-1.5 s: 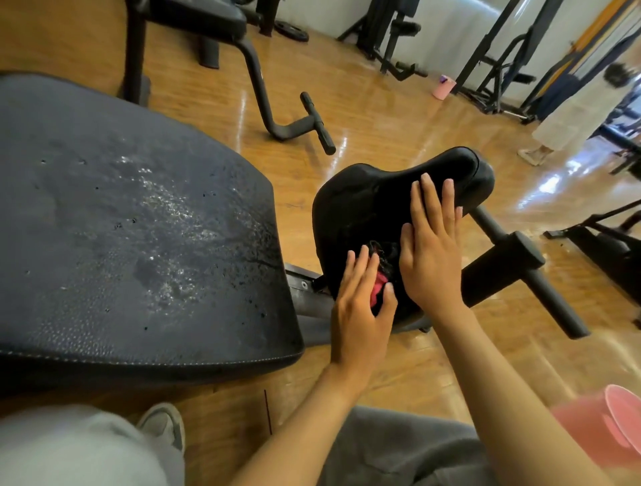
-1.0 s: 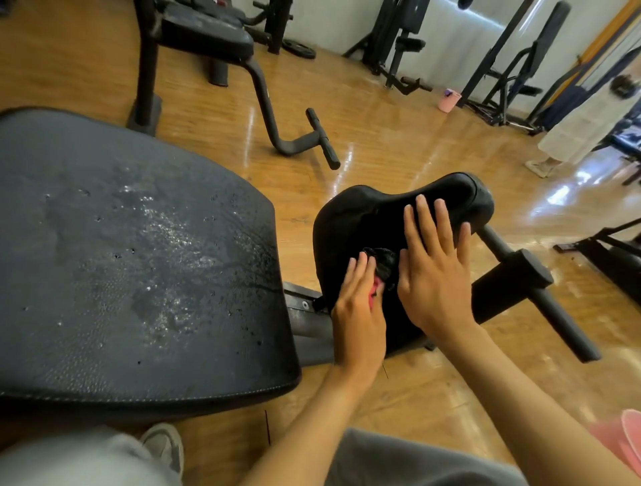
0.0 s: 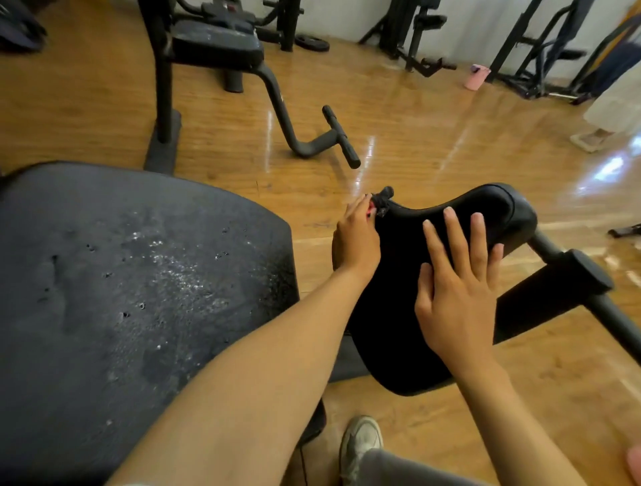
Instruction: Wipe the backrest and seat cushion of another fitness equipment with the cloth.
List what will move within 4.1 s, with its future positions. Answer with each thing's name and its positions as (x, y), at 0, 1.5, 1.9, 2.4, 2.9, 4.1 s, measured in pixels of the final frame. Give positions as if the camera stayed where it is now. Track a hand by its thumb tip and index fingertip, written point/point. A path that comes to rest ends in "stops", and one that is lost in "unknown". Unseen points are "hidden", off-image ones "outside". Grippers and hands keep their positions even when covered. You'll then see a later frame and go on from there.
pink and black cloth: (375, 204) (359, 212) (371, 284) (354, 246) (350, 283) (390, 281)
left hand: (368, 210)/(365, 195) (351, 215)/(356, 202) (395, 304)/(391, 273) (360, 256)/(361, 233) (353, 295)/(353, 268) (410, 305)/(408, 275)
right hand: (430, 264)/(438, 220) (428, 263)/(433, 224) (430, 262)/(433, 223) (430, 263)/(431, 223) (428, 262)/(426, 224) (431, 266)/(434, 223)

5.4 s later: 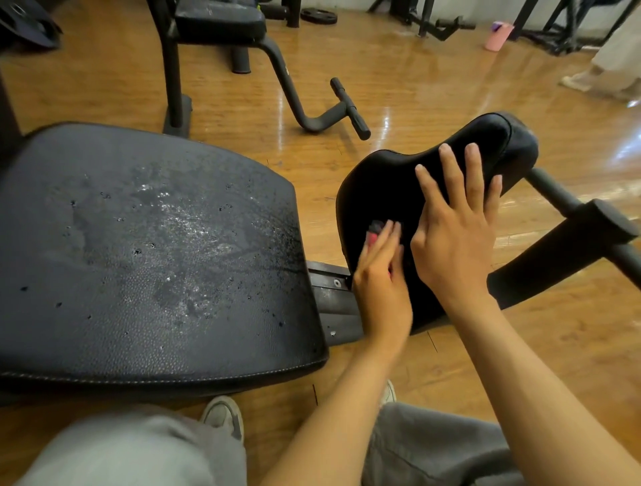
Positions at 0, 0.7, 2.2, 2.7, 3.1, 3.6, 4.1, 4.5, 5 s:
pink and black cloth: (377, 235) (368, 205) (324, 280) (283, 324) (291, 295) (297, 286) (289, 284) (281, 285) (270, 296)
left hand: (398, 250)/(394, 221) (382, 219)/(381, 194) (339, 315)/(349, 288) (285, 373)/(244, 279) (286, 374)/(254, 270) (281, 377)/(252, 268) (280, 377)/(249, 267) (278, 374)/(242, 266) (274, 370)/(237, 262)
right hand: (431, 208)/(431, 160) (424, 208)/(425, 164) (379, 244)/(380, 212) (270, 338)/(274, 305) (275, 301)/(281, 267) (296, 293)/(297, 263) (287, 295)/(284, 261) (279, 295)/(274, 264) (265, 311)/(261, 277)

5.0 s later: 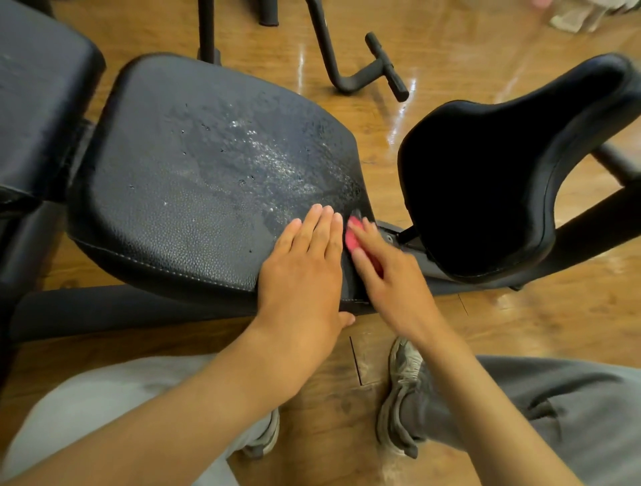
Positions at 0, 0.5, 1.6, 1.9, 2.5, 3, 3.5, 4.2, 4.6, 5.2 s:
pink and black cloth: (357, 234) (362, 234) (345, 178) (345, 143) (340, 128) (338, 124) (357, 267) (328, 281) (304, 274) (323, 179)
left hand: (366, 299)/(340, 196) (362, 296)/(340, 195) (367, 296)/(344, 200) (364, 296)/(344, 199) (361, 287)/(341, 200) (367, 297)/(340, 200) (355, 286)/(329, 202) (340, 296)/(288, 191) (322, 295)/(251, 190) (325, 300)/(258, 188)
right hand: (352, 248)/(347, 217) (361, 242)/(353, 214) (342, 182)/(338, 161) (340, 148)/(352, 128) (337, 133)/(342, 122) (340, 124)/(342, 113) (364, 288)/(348, 251) (330, 295)/(316, 256) (308, 286)/(292, 247) (324, 188)/(321, 160)

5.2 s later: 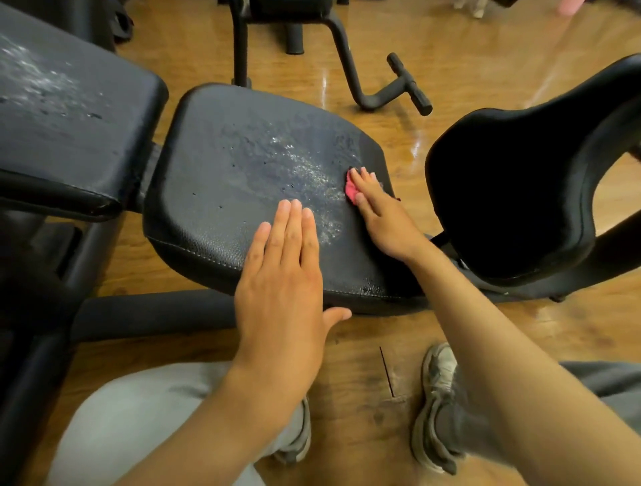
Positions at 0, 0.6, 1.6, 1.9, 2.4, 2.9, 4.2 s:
pink and black cloth: (355, 187) (353, 184) (359, 148) (352, 130) (351, 134) (372, 242) (359, 245)
left hand: (362, 297)/(301, 192) (367, 294)/(298, 190) (351, 347)/(310, 239) (352, 351)/(316, 246) (351, 347)/(317, 245) (347, 323)/(313, 228) (341, 306)/(271, 200)
right hand: (355, 195)/(353, 170) (352, 191)/(350, 164) (356, 154)/(357, 137) (349, 135)/(349, 119) (352, 139)/(350, 121) (378, 261)/(363, 227) (362, 256)/(351, 224)

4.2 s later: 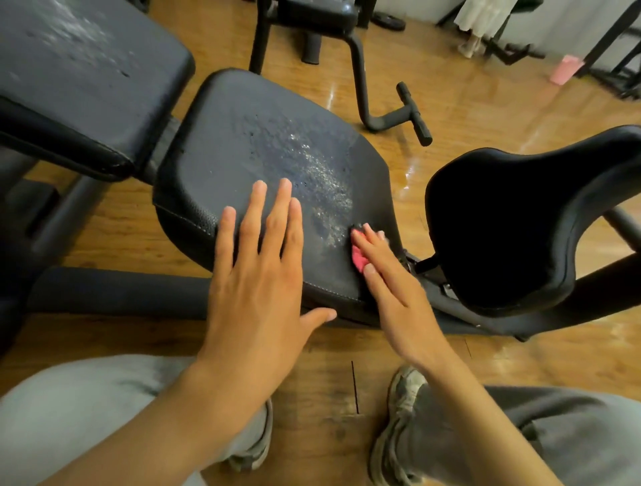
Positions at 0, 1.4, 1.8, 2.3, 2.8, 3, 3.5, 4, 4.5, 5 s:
pink and black cloth: (362, 253) (338, 119) (325, 112) (333, 179) (333, 190) (325, 208) (314, 161) (314, 246) (300, 201) (286, 99)
left hand: (338, 309)/(289, 192) (324, 332)/(261, 206) (324, 335)/(266, 210) (323, 322)/(268, 200) (325, 310)/(272, 190) (326, 305)/(272, 182) (311, 299)/(234, 161) (297, 288)/(217, 142) (300, 284)/(207, 131) (292, 267)/(214, 134)
right hand: (364, 264)/(356, 231) (339, 119)/(339, 109) (329, 116)/(327, 104) (338, 190)/(327, 156) (340, 199)/(327, 166) (333, 219)/(316, 183) (316, 167)/(311, 142) (319, 255)/(300, 215) (309, 213)/(289, 178) (287, 103)/(281, 79)

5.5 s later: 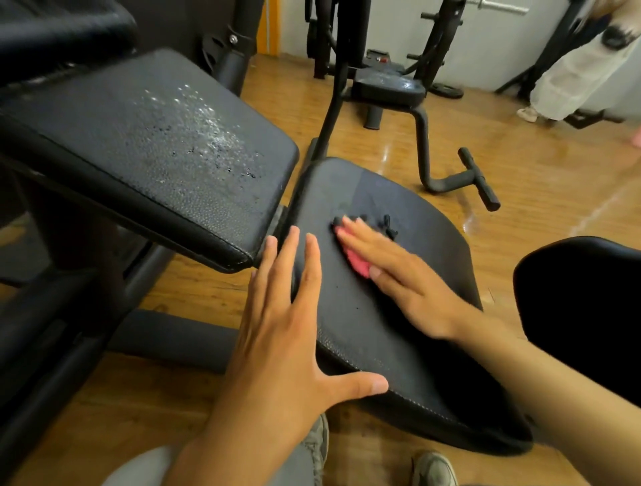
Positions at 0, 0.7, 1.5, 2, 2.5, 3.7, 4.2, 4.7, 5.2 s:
pink and black cloth: (359, 251) (338, 171) (361, 312) (329, 270) (313, 272) (367, 296) (329, 250) (336, 203) (385, 187)
left hand: (395, 391)/(313, 227) (402, 394)/(311, 224) (399, 382)/(304, 225) (359, 390)/(286, 214) (351, 386)/(280, 214) (377, 394)/(328, 232) (374, 395)/(317, 232) (375, 394)/(321, 230) (375, 394)/(324, 232)
right hand: (366, 263)/(344, 227) (339, 175)/(324, 149) (378, 339)/(350, 292) (340, 287)/(319, 245) (324, 286)/(309, 239) (373, 318)/(355, 273) (334, 269)/(317, 229) (342, 214)/(331, 184) (382, 191)/(382, 169)

